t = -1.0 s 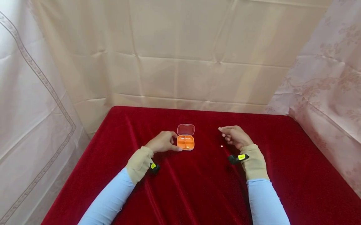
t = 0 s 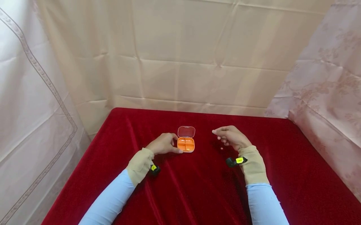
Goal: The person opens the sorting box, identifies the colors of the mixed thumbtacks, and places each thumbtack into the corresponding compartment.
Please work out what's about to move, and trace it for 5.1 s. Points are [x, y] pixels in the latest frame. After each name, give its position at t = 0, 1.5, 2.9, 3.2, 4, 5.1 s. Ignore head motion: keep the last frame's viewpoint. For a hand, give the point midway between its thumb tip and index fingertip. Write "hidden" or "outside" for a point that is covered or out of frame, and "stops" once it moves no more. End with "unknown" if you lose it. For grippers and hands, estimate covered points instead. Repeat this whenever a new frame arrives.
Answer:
small pale thumbtack: [213, 131] [207, 134] [203, 136] [202, 137] [202, 137] [199, 137]
right hand: [214, 133] [208, 136] [205, 138] [204, 138] [203, 139] [201, 139]

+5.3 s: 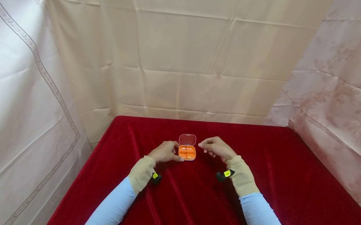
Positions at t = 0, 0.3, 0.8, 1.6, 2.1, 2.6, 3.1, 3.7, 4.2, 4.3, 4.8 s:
small pale thumbtack: [199, 144] [198, 145] [197, 145] [196, 145] [194, 146] [193, 147] [192, 149] [192, 149] hidden hidden hidden
right hand: [200, 146] [199, 146] [198, 147] [197, 146] [195, 147] [194, 148] [193, 150] [192, 150] [191, 151] [194, 148] [222, 150]

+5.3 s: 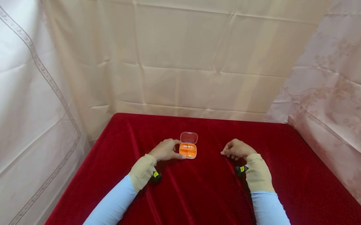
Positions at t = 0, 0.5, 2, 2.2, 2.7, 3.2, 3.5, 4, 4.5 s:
pink thumbtack: [222, 153] [220, 146] [221, 133] [220, 134] [220, 134] [220, 134] [220, 133] [219, 134] [216, 135]
right hand: [224, 154] [222, 147] [221, 136] [221, 136] [221, 136] [221, 136] [221, 136] [220, 136] [218, 137]

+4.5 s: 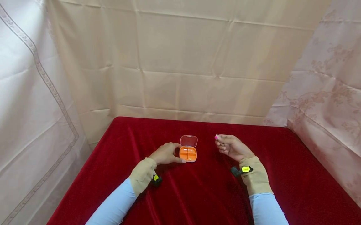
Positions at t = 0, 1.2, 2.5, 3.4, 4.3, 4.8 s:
pink thumbtack: [216, 137] [212, 139] [206, 142] [202, 144] [198, 146] [197, 147]
right hand: [217, 140] [213, 141] [207, 144] [202, 146] [199, 149] [197, 149]

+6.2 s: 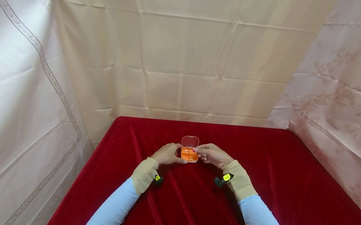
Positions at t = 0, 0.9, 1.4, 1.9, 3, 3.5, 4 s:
right hand: [195, 152] [193, 152] [192, 153] [191, 154] [188, 156] [188, 156] [202, 138]

